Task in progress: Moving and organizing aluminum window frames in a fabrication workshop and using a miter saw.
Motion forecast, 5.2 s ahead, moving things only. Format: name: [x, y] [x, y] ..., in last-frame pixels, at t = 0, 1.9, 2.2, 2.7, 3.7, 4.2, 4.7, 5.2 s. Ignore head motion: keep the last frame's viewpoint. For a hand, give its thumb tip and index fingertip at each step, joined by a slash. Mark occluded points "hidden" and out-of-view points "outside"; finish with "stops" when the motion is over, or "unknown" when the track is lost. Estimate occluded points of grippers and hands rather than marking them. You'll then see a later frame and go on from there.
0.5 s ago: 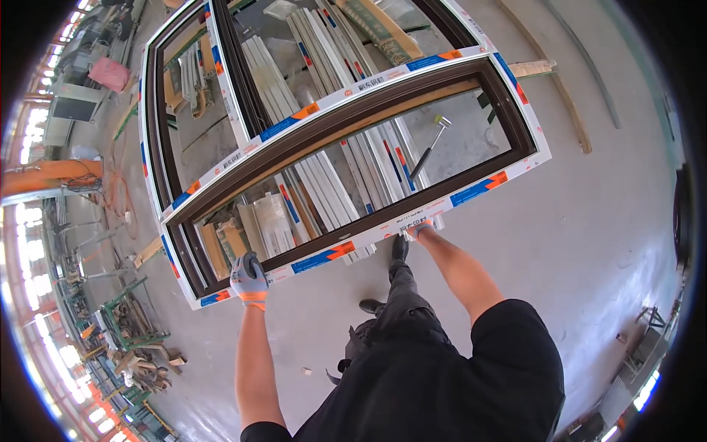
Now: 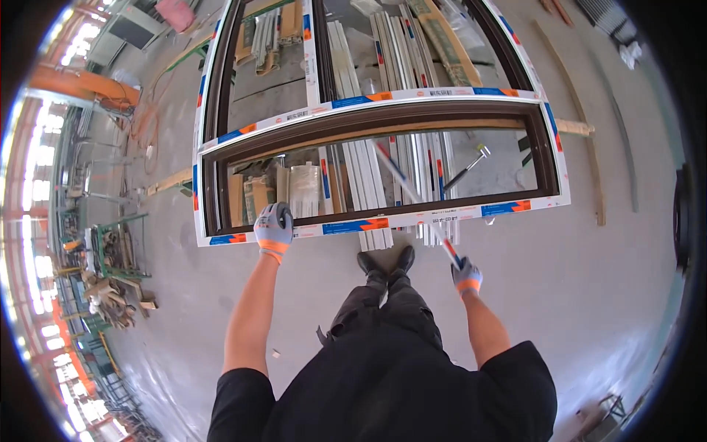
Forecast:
long aluminum glazing strip with printed film: [418, 200] [408, 104] [424, 101] [447, 95] [338, 110] [325, 111] [329, 108] [338, 113]
left hand: [285, 213]/[283, 207] [338, 106]/[332, 88] [318, 118]/[309, 94] [334, 109]/[326, 82] [303, 126]/[289, 107] [296, 126]/[284, 108] [302, 125]/[286, 108] [364, 243]/[355, 235]
right hand: [455, 264]/[461, 263] [523, 109]/[521, 85] [498, 96]/[496, 79] [507, 89]/[505, 77] [396, 106]/[397, 80] [376, 102]/[379, 84] [389, 106]/[389, 80] [390, 115]/[390, 85]

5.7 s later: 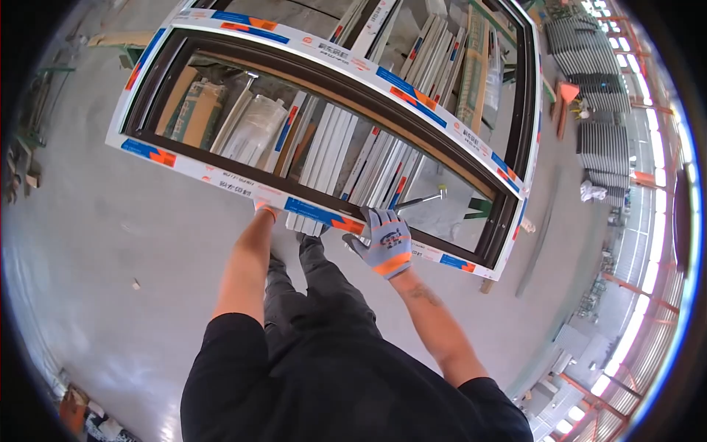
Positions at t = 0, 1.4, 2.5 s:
long aluminum glazing strip with printed film: hidden [392, 256] [406, 227]
left hand: [273, 187]/[275, 181] [378, 312]/[380, 292] [397, 236]/[390, 217]
right hand: [350, 241]/[370, 211] [415, 341]/[419, 343] [501, 280]/[508, 270]

